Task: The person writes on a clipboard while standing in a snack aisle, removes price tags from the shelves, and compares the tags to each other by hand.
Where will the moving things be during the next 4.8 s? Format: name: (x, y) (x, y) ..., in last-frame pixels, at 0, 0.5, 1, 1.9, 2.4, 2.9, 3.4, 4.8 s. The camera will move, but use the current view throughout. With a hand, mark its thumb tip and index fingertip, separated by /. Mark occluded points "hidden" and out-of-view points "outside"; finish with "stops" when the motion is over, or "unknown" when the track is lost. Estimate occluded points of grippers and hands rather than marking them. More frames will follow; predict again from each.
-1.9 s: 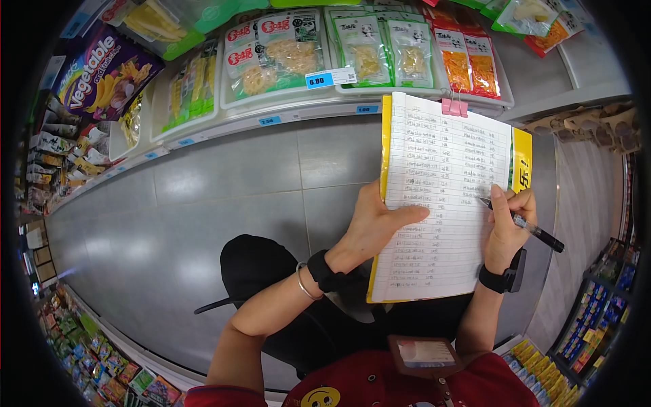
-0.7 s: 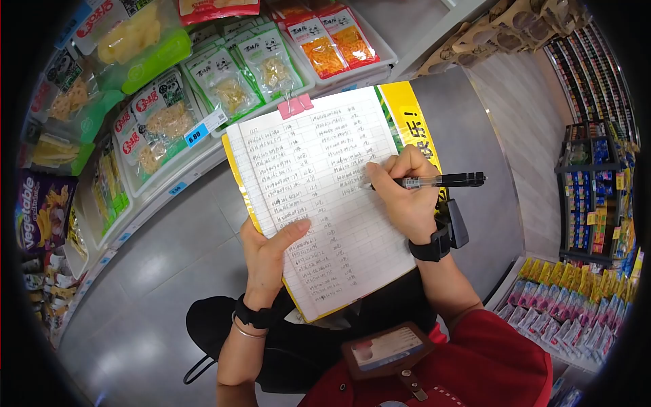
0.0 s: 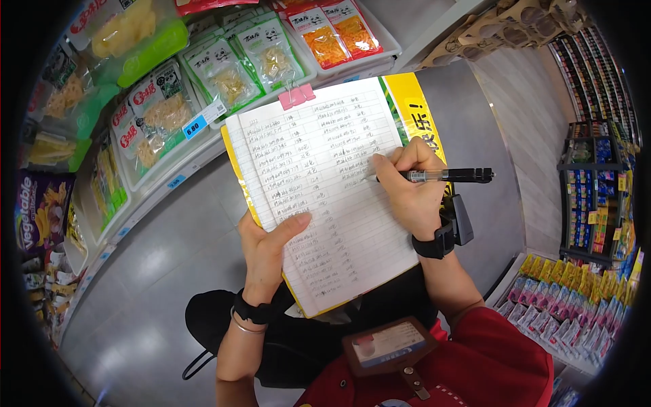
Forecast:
black pen: (435, 176) (447, 175) (442, 177) (432, 175) (438, 176) (438, 177) (445, 182) (452, 170)
right hand: (376, 162)/(403, 175) (399, 152)/(425, 170) (395, 155)/(422, 173) (381, 159)/(411, 173) (382, 159)/(410, 173) (380, 161)/(406, 174) (388, 163)/(413, 179) (398, 153)/(422, 168)

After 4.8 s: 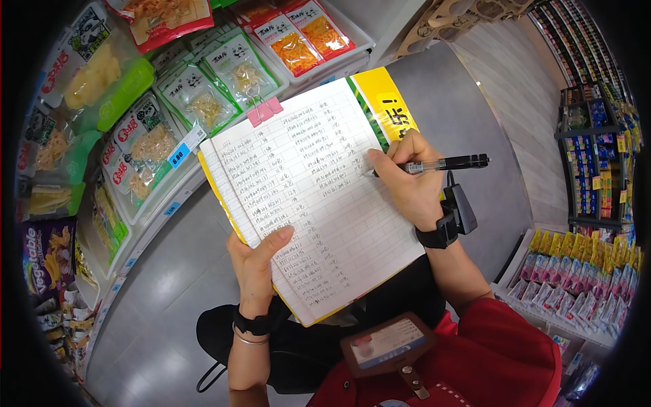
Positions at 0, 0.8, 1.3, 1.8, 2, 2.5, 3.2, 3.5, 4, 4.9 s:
yellow clipboard with handwritten sheets and pink clip: (315, 195) (315, 194) (314, 194) (313, 196) (315, 201) (333, 197) (338, 179) (339, 181) (336, 177) (335, 195)
black pen: (432, 166) (432, 166) (431, 165) (448, 173) (436, 177) (428, 165) (423, 159) (417, 151) (427, 150) (415, 155)
right hand: (372, 156)/(400, 168) (376, 154)/(401, 167) (376, 154)/(399, 166) (413, 131)/(418, 137) (429, 125)/(428, 114) (415, 123)/(409, 116) (430, 126)/(411, 115) (421, 122)/(410, 108) (435, 114)/(423, 117) (423, 127)/(409, 119)

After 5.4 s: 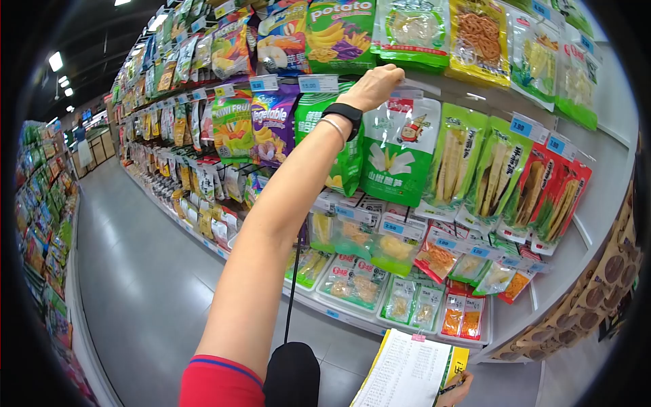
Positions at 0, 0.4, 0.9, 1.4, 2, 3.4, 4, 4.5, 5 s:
yellow clipboard with handwritten sheets and pink clip: (410, 376) (409, 376) (409, 384) (407, 382) (404, 377) (359, 390) (378, 403) (382, 404) outside
black pen: (453, 386) (451, 386) (451, 387) (451, 385) (448, 384) outside outside outside outside
left hand: (395, 80)/(399, 78) (387, 87)/(391, 85) (383, 87)/(395, 80) (387, 98)/(388, 95) (408, 99)/(414, 95) (393, 103)/(385, 87) (394, 98)/(394, 89) (387, 101)/(399, 92) (335, 138)/(341, 125)
right hand: (460, 377)/(459, 373) (463, 376)/(459, 372) (459, 378)/(462, 376) (459, 374)/(460, 374) (456, 374)/(456, 368) (429, 395)/(430, 393) outside outside outside

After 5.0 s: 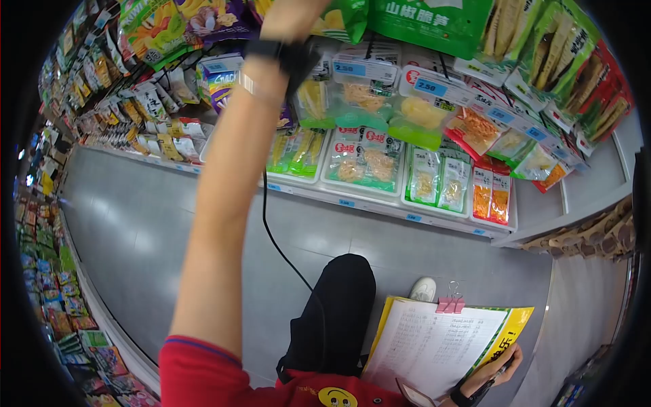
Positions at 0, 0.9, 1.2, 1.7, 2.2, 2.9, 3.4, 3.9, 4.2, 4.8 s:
yellow clipboard with handwritten sheets and pink clip: (442, 351) (448, 344) (448, 336) (445, 352) (448, 338) (446, 342) (463, 354) (467, 353) (469, 364) (456, 374)
black pen: (496, 375) hidden hidden (496, 375) (494, 369) (492, 361) hidden hidden hidden hidden
left hand: outside (270, 70)/(272, 51) (289, 83)/(290, 52) (310, 135)/(308, 113) (409, 298)/(410, 295) (398, 301)/(397, 301) (398, 305)/(400, 303) (412, 306)/(414, 303) (411, 303)/(412, 301) (398, 307)/(404, 301)
right hand: (515, 348)/(510, 347) (516, 347)/(516, 344) (519, 342)/(519, 340) (515, 345)/(513, 340) (514, 335)/(513, 332) (511, 324)/(508, 321) (517, 331)/(526, 325) (511, 328)/(519, 325) (511, 337)/(524, 325) (506, 343)/(522, 333)

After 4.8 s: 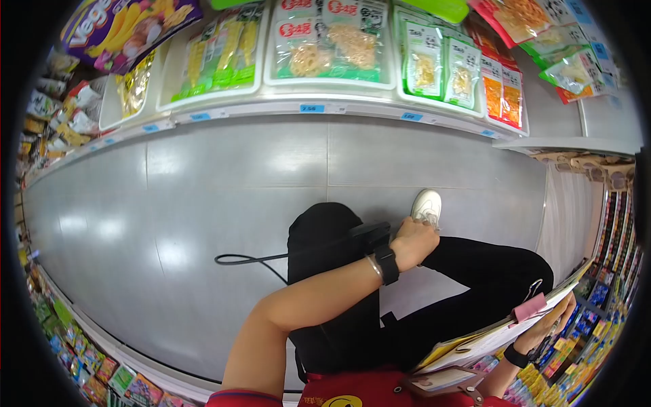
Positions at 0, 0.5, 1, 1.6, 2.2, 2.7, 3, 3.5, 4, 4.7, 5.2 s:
yellow clipboard with handwritten sheets and pink clip: (503, 334) (501, 340) (500, 345) (515, 326) (534, 322) (580, 247) (560, 221) hidden hidden hidden hidden
black pen: hidden hidden hidden (542, 339) (542, 335) (569, 275) (577, 274) (592, 271) hidden hidden hidden
left hand: (418, 249)/(425, 239) (410, 244)/(418, 238) (410, 248)/(417, 238) (410, 244)/(420, 233) (400, 242)/(407, 237) (415, 227)/(416, 223) (487, 255)/(483, 246) unknown
right hand: (555, 299)/(571, 288) (562, 309)/(558, 300) (562, 312)/(557, 305) (562, 309)/(554, 305) (565, 303)/(558, 302) (580, 251)/(571, 237) (565, 214)/(562, 202) (602, 239)/(593, 248) unknown

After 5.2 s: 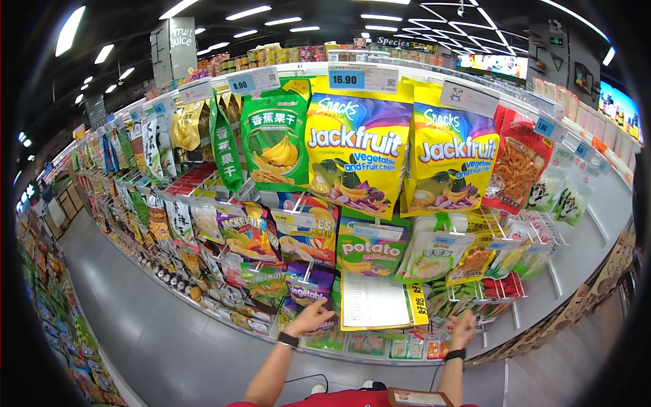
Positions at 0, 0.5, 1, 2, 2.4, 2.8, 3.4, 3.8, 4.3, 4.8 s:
black pen: hidden hidden hidden (201, 95) (213, 199) (229, 229) (233, 234) (320, 261) (387, 258) (502, 267)
yellow and white price tag: (232, 211) (232, 211) (232, 211) (232, 211) (232, 211) (228, 207) (220, 205) (213, 203) hidden hidden
left hand: (332, 314)/(329, 302) (48, 207)/(47, 202) (169, 98)/(168, 89) (177, 108)/(177, 97) (181, 199)/(185, 192) (214, 214)/(213, 203) (211, 212)/(210, 203) (241, 225)/(243, 219) (357, 246)/(352, 227) (402, 229)/(414, 222)

